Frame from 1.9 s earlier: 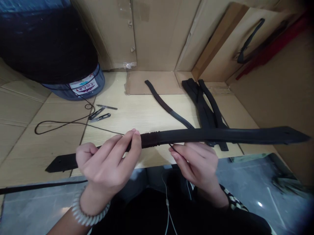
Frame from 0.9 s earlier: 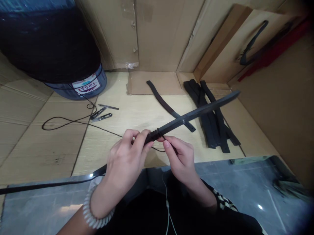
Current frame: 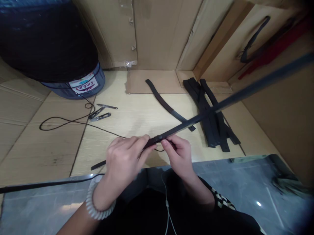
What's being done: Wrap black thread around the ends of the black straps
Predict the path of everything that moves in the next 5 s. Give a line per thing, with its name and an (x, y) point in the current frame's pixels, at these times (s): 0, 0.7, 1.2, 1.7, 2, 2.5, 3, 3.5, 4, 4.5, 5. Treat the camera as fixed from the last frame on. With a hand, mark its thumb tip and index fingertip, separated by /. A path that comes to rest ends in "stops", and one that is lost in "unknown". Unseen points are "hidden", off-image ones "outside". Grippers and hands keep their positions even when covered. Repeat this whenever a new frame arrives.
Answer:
black strap with thread-wrapped middle: (155, 140) (158, 146) (159, 146) (159, 152) (160, 153) (162, 154) (155, 125) (141, 55) (136, 57) (140, 55) (137, 62)
black thread: (82, 123) (83, 124) (83, 124) (82, 124) (82, 124) (83, 124) (78, 122) (68, 108) (82, 95) (84, 89) (85, 92)
left hand: (153, 145)/(149, 139) (160, 158)/(152, 142) (160, 154)/(160, 136) (167, 159)/(165, 136) (171, 162)/(163, 140) (169, 160)/(169, 141) (161, 130)/(156, 112) (150, 60)/(144, 42) (137, 63)/(135, 56) (140, 62)/(140, 55) (142, 69)/(136, 57)
right hand: (161, 141)/(159, 146) (167, 143)/(162, 141) (164, 148)/(157, 148) (168, 156)/(159, 150) (167, 157)/(163, 154) (162, 153)/(159, 152) (160, 125)/(164, 133) (150, 55)/(149, 65) (143, 51)/(145, 68) (142, 52)/(138, 59) (136, 60)/(134, 60)

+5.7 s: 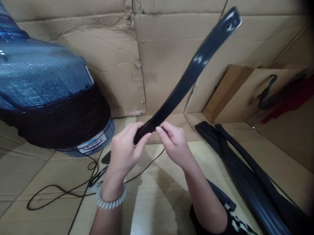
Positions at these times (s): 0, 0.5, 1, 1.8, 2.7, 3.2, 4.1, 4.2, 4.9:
black strap with thread-wrapped middle: (149, 127) (154, 127) (154, 125) (156, 130) (158, 137) (159, 136) (157, 125) stops
black thread: (82, 195) (84, 194) (85, 189) (88, 187) (94, 183) (92, 184) stops
left hand: (150, 134)/(146, 128) (152, 132)/(150, 127) (148, 133)/(145, 130) (159, 136)/(157, 136) (152, 133)/(160, 158) (153, 131)/(165, 153) (151, 133)/(147, 126) (148, 132)/(150, 119) (156, 136)/(152, 133)
right hand: (157, 127)/(159, 136) (158, 126)/(157, 133) (160, 124)/(158, 130) (159, 127)/(157, 130) (161, 136)/(162, 141) (163, 129)/(161, 133) (161, 125)/(159, 129) (160, 126)/(163, 132) (166, 121)/(164, 133)

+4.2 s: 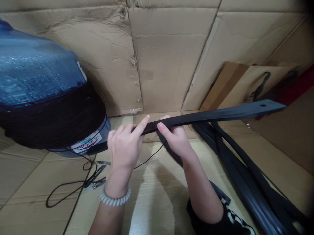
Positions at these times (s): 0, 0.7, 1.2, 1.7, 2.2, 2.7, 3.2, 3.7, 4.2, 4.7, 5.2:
black strap with thread-wrapped middle: (152, 127) (152, 125) (154, 125) (154, 125) (152, 127) (155, 125) (154, 123) (156, 128) (155, 120) (156, 124) (155, 123)
black thread: (83, 185) (83, 186) (84, 185) (85, 183) (85, 182) (86, 179) (87, 177) (89, 174) (92, 173) (93, 172) (94, 173)
left hand: (144, 130)/(146, 118) (151, 134)/(148, 132) (150, 135)/(149, 120) (151, 134)/(147, 126) (154, 139)/(147, 136) (144, 132)/(148, 124) (150, 135)/(144, 126) (156, 138)/(150, 131) (155, 132)/(150, 130) (143, 129)/(145, 123) (153, 133)/(141, 134)
right hand: (155, 124)/(158, 130) (161, 119)/(159, 131) (162, 118)/(163, 130) (161, 117)/(160, 130) (163, 117)/(161, 132) (165, 114)/(162, 130) (163, 115)/(163, 130) (167, 114)/(169, 127) (167, 117)/(164, 127) (168, 113)/(167, 128) (166, 114)/(174, 130)

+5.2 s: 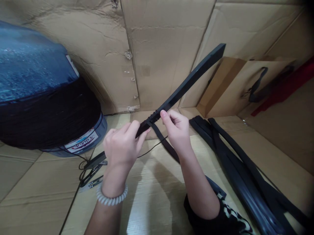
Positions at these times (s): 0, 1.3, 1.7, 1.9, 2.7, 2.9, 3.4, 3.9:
black strap with thread-wrapped middle: (151, 120) (154, 125) (150, 128) (148, 130) (143, 133) (146, 133) (149, 135) (146, 139)
black thread: (87, 173) (87, 172) (86, 172) (86, 172) (80, 172) (80, 172) (79, 173) (77, 175)
left hand: (149, 130)/(137, 131) (155, 136)/(152, 114) (144, 126)/(145, 122) (140, 125)/(142, 125) (134, 120)/(143, 128) (129, 119)/(154, 132) (140, 122)/(155, 153) (140, 123)/(152, 154)
right hand: (162, 111)/(170, 127) (161, 116)/(157, 125) (155, 119)/(155, 130) (150, 122)/(154, 132) (142, 131)/(151, 140) (151, 126)/(155, 138) (154, 125)/(157, 137) (150, 132)/(154, 141)

